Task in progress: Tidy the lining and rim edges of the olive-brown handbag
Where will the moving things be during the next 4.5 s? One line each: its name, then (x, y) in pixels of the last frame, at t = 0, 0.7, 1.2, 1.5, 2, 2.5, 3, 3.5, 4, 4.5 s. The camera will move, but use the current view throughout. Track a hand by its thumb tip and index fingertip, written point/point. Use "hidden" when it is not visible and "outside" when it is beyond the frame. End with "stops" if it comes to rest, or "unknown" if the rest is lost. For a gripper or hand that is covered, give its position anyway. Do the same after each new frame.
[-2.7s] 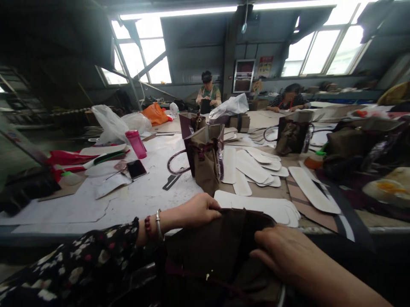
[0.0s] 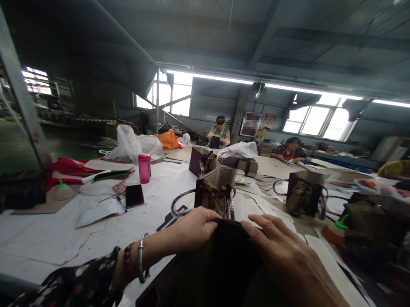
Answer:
olive-brown handbag with maroon trim: (215, 273) (204, 267) (207, 261) (210, 259) (230, 265) (231, 257) (229, 247) (192, 263) (186, 299) outside
left hand: (219, 227)/(228, 236) (213, 224)/(225, 232) (222, 224)/(225, 231) (227, 224)/(236, 228) (224, 218)/(227, 229) (222, 217)/(227, 223) (220, 214)/(226, 219) (199, 213)/(204, 222) (197, 239)/(200, 248) outside
right hand: (260, 239)/(244, 224) (237, 242)/(233, 250) (248, 228)/(246, 232) (247, 226)/(247, 230) (261, 243)/(257, 234) (262, 237)/(255, 243) (256, 227)/(253, 237) (231, 240)/(230, 255) (231, 294)/outside outside

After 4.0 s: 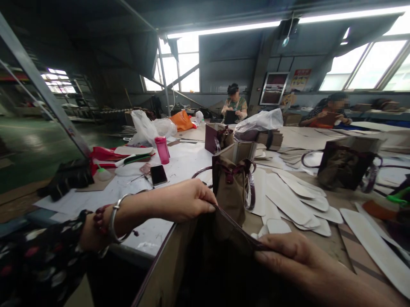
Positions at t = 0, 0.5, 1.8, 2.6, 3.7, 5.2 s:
olive-brown handbag with maroon trim: (208, 266) outside outside outside outside outside
left hand: (215, 215)/(220, 222) (247, 290)/(242, 301) outside outside outside outside
right hand: (255, 269)/(254, 280) outside outside outside outside outside

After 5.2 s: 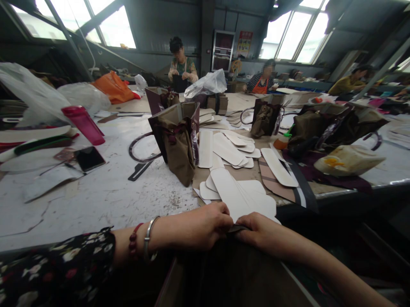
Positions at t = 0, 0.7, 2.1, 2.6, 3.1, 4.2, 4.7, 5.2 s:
left hand: (220, 234)/(230, 242) (215, 239)/(218, 246) (256, 198)/(258, 196) (247, 179)/(244, 179) (224, 216)/(223, 217) (216, 223)/(213, 225) (216, 226)/(214, 228) (214, 225)/(214, 229)

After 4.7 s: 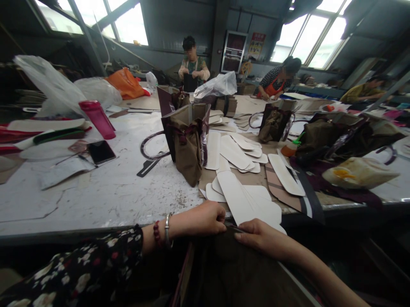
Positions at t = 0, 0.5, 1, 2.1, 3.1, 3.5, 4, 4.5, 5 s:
olive-brown handbag with maroon trim: (236, 273) (235, 270) (232, 272) (230, 273) (232, 277) (232, 270) (236, 278) (231, 283) (229, 289)
left hand: (222, 229)/(220, 230) (221, 228)/(220, 232) (221, 227)/(221, 226) (214, 230)/(212, 232) (215, 234)/(212, 238) (217, 231)/(215, 235) (224, 237)/(221, 241) (231, 245)/(231, 245) (235, 249)/(235, 249)
right hand: (235, 237)/(241, 248) (234, 238)/(238, 246) (230, 228)/(240, 238) (241, 231)/(245, 241) (245, 241)/(244, 248) (245, 238)/(234, 233) (249, 246)/(240, 239) (253, 247)/(252, 247) (249, 251)/(241, 238)

